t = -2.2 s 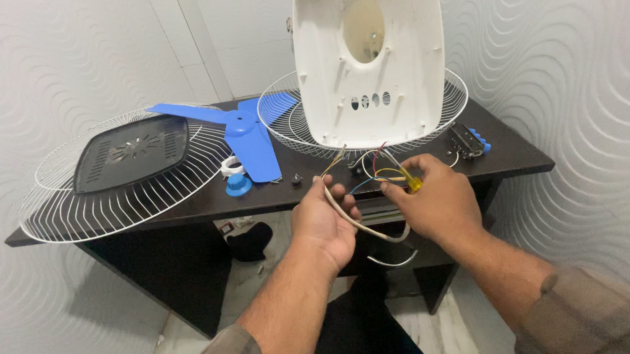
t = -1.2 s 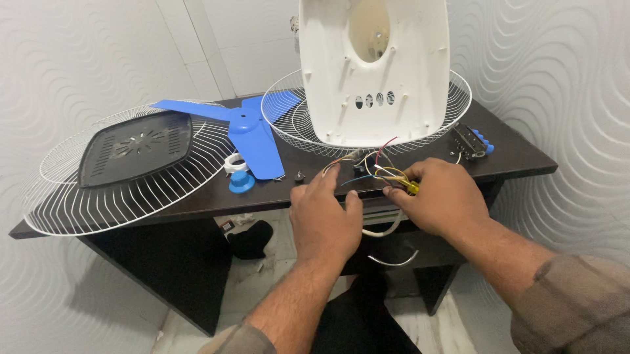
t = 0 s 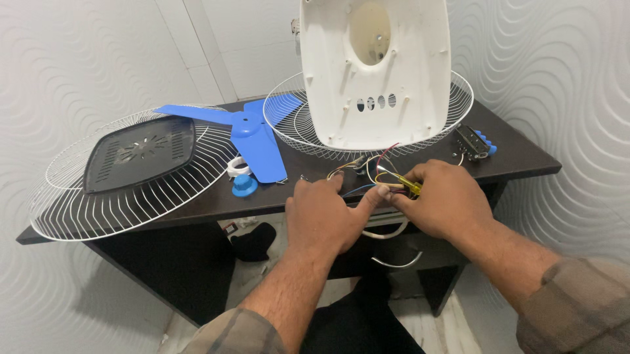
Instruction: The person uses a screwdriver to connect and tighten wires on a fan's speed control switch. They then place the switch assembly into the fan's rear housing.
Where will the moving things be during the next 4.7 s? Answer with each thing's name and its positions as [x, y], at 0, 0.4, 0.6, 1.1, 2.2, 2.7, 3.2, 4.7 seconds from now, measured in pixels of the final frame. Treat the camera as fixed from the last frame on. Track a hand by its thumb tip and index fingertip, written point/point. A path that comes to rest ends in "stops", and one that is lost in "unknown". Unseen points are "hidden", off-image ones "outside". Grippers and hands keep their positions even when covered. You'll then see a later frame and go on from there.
left hand: [384, 193]/[334, 182] [377, 195]/[339, 189] [365, 173]/[343, 189] [368, 175]/[340, 190] [369, 180]/[338, 189] [371, 187]/[342, 190] [371, 191]/[340, 188] [377, 170]/[370, 163]
right hand: [390, 200]/[411, 188] [387, 194]/[409, 185] [387, 196]/[409, 187] [394, 204]/[411, 187] [394, 201]/[411, 188] [387, 194]/[412, 189] [391, 182]/[414, 193] [392, 181]/[412, 190]

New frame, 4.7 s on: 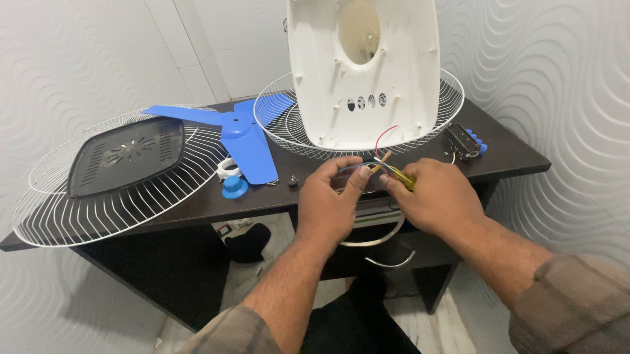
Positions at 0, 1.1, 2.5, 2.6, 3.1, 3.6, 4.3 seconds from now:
yellow-handled screwdriver: [401, 176] [401, 175] [419, 160] [416, 161] [426, 163] [427, 165] [417, 173]
grey cable with colored wires: [384, 197] [385, 192] [391, 203] [391, 204] [394, 208] stops
left hand: [369, 170]/[362, 163] [364, 155]/[368, 153] [377, 178]/[378, 177] [376, 178]/[379, 176] [377, 180]/[378, 182] stops
right hand: [385, 180]/[404, 190] [393, 187]/[405, 188] [399, 174]/[399, 163] [399, 174]/[398, 168] [397, 176]/[399, 173] [395, 177]/[397, 174] [392, 183]/[387, 179]

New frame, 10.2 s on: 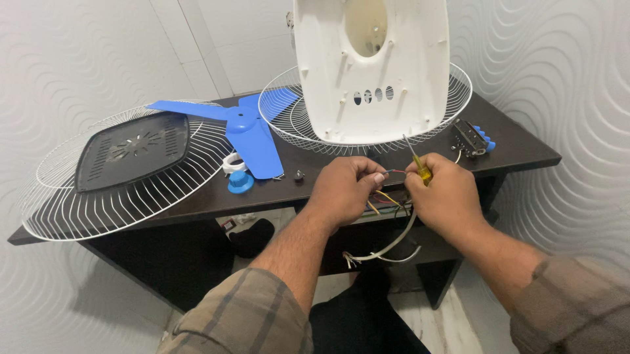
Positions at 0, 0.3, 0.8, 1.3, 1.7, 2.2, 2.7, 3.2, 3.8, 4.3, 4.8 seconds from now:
yellow-handled screwdriver: [419, 163] [418, 162] [409, 166] [411, 170] [399, 183] [396, 181] [395, 171] stops
left hand: [380, 177]/[381, 179] [381, 178]/[383, 178] [381, 178]/[381, 179] [382, 178]/[384, 178] [376, 167]/[379, 171] [370, 160]/[375, 160] [359, 158]/[361, 151] [331, 164]/[323, 162] [367, 186]/[370, 200] [363, 180]/[359, 171] [371, 188]/[369, 185]
right hand: [411, 174]/[412, 172] [412, 175]/[413, 176] [400, 174]/[399, 168] [402, 177]/[406, 177] [379, 201]/[392, 188] [374, 200]/[388, 189] [384, 190]/[390, 182] [382, 193]/[389, 188] [381, 193]/[388, 185] [381, 194]/[392, 188] [387, 199]/[392, 190]

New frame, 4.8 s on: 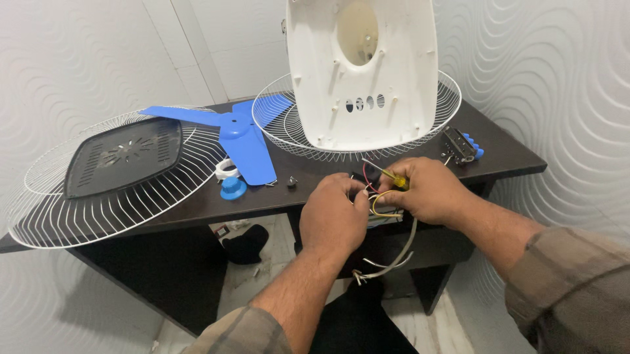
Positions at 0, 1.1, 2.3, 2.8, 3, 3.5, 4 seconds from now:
yellow-handled screwdriver: [392, 177] [390, 175] [390, 177] [397, 170] [399, 167] [392, 175] [398, 163]
left hand: [365, 192]/[362, 190] [343, 208]/[348, 223] [370, 184]/[362, 189] [369, 196]/[364, 197] [370, 194]/[363, 193] [371, 190]/[363, 190] [371, 186]/[365, 189]
right hand: [381, 203]/[386, 194] [376, 197]/[386, 195] [376, 209]/[389, 196] [381, 177]/[381, 171] [382, 176]/[382, 181] [375, 187]/[379, 191] [380, 176]/[378, 182]

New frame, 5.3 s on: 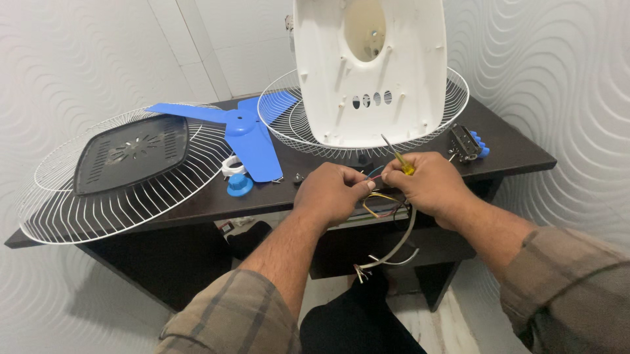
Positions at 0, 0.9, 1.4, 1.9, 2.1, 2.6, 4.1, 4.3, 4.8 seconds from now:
yellow-handled screwdriver: [401, 160] [403, 158] [402, 160] [402, 160] [400, 161] [392, 166] [389, 168] [390, 166] [397, 161]

